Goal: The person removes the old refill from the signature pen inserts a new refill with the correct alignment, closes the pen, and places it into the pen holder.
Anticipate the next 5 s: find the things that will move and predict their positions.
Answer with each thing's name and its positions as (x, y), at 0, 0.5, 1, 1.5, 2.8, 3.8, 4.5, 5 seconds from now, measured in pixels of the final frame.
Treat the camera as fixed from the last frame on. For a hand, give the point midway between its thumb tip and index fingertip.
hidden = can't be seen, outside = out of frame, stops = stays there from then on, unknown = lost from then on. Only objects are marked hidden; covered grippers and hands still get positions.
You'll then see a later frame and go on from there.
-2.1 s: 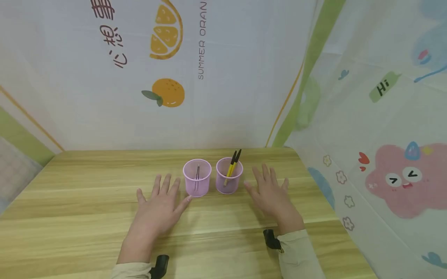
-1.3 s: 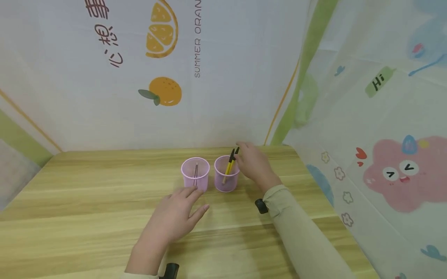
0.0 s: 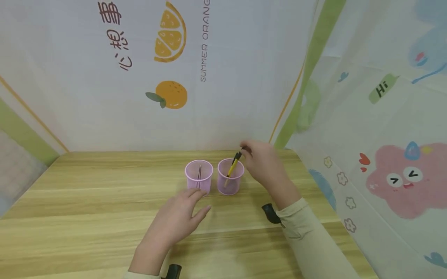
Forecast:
yellow pen barrel with black end: (232, 168) (212, 187) (212, 197) (213, 201) (214, 206) (214, 204) (218, 206) (217, 203)
black pen grip section: (239, 154) (231, 178) (234, 197) (236, 203) (236, 206) (237, 203) (239, 209) (238, 204)
left hand: (204, 200) (203, 192) (201, 201) (202, 202) (202, 211) (200, 210) (209, 209) (207, 206)
right hand: (237, 150) (232, 176) (235, 198) (236, 207) stops

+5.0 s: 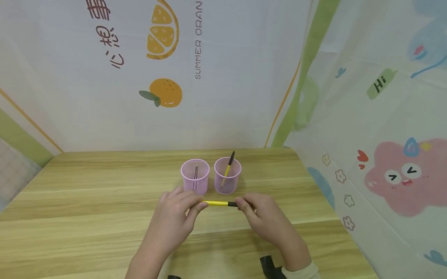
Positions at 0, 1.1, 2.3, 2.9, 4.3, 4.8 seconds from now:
yellow pen barrel with black end: (213, 203) (214, 201) (212, 204) (208, 205) (210, 209) (209, 212)
black pen grip section: (234, 204) (235, 203) (230, 204) (230, 205) (233, 208) (231, 215)
right hand: (233, 208) (232, 200) (229, 208) (228, 208) (228, 213) (220, 218)

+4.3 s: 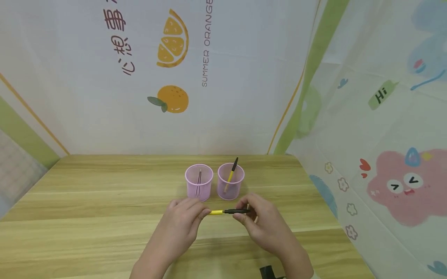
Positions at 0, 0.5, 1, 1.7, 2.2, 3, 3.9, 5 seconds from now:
yellow pen barrel with black end: (214, 212) (213, 215) (209, 213) (207, 213) (202, 208) (199, 199) (186, 224) (185, 230)
black pen grip section: (237, 212) (235, 218) (238, 220) (241, 222) (245, 223) (245, 216) (244, 216) (247, 220)
thin black pen refill: hidden hidden (224, 217) (226, 219) (230, 217) (232, 210) (232, 211) (233, 215)
left hand: (206, 214) (207, 216) (208, 217) (207, 217) (203, 212) (196, 205) (183, 228) (181, 232)
right hand: (232, 216) (224, 221) (225, 222) (226, 226) (230, 224) (233, 218) (234, 221) (235, 223)

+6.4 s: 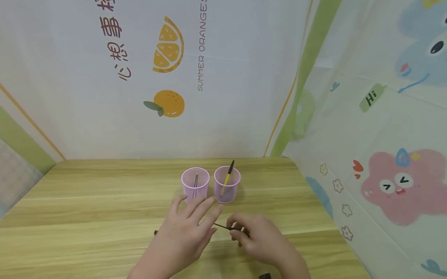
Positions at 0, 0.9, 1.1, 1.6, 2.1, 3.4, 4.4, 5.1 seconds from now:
thin black pen refill: (225, 227) (223, 231) (222, 231) (217, 232) stops
left hand: (215, 218) (205, 234) (203, 234) (199, 233) (198, 231) (204, 232) (204, 232) (209, 214)

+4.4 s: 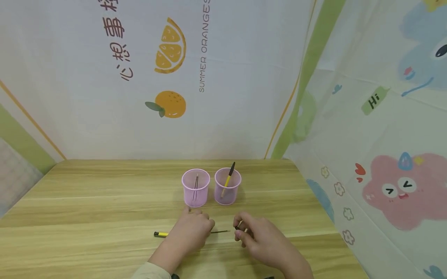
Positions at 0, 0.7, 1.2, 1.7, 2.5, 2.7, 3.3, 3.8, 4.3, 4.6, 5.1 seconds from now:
thin black pen refill: (195, 188) (195, 188) (195, 188) (195, 188) (195, 194) (195, 194) (196, 192) (198, 184) (208, 145) (226, 162) (227, 214)
left hand: (204, 234) (210, 215) (201, 185) (197, 174) (196, 177) (196, 178) (193, 179) (193, 171) (200, 147) (214, 165) (220, 216)

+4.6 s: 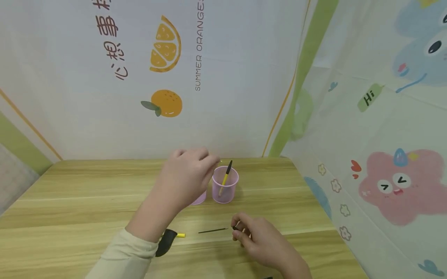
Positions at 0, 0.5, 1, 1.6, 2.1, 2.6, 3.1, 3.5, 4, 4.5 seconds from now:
black pen grip section: (237, 229) (234, 229) (235, 230) (235, 227) (234, 234) (231, 239) (229, 241) stops
thin black pen refill: (219, 161) (221, 213) (225, 222) (224, 226) (219, 234) (217, 239) hidden hidden hidden (207, 246)
left hand: (210, 164) (216, 215) (222, 226) (218, 229) (217, 234) (216, 227) (214, 233) (215, 234) (212, 232) (200, 231)
right hand: (229, 233) (223, 232) (222, 233) (223, 231) (218, 240) (214, 245) (211, 249) (207, 251) (208, 249) (212, 249)

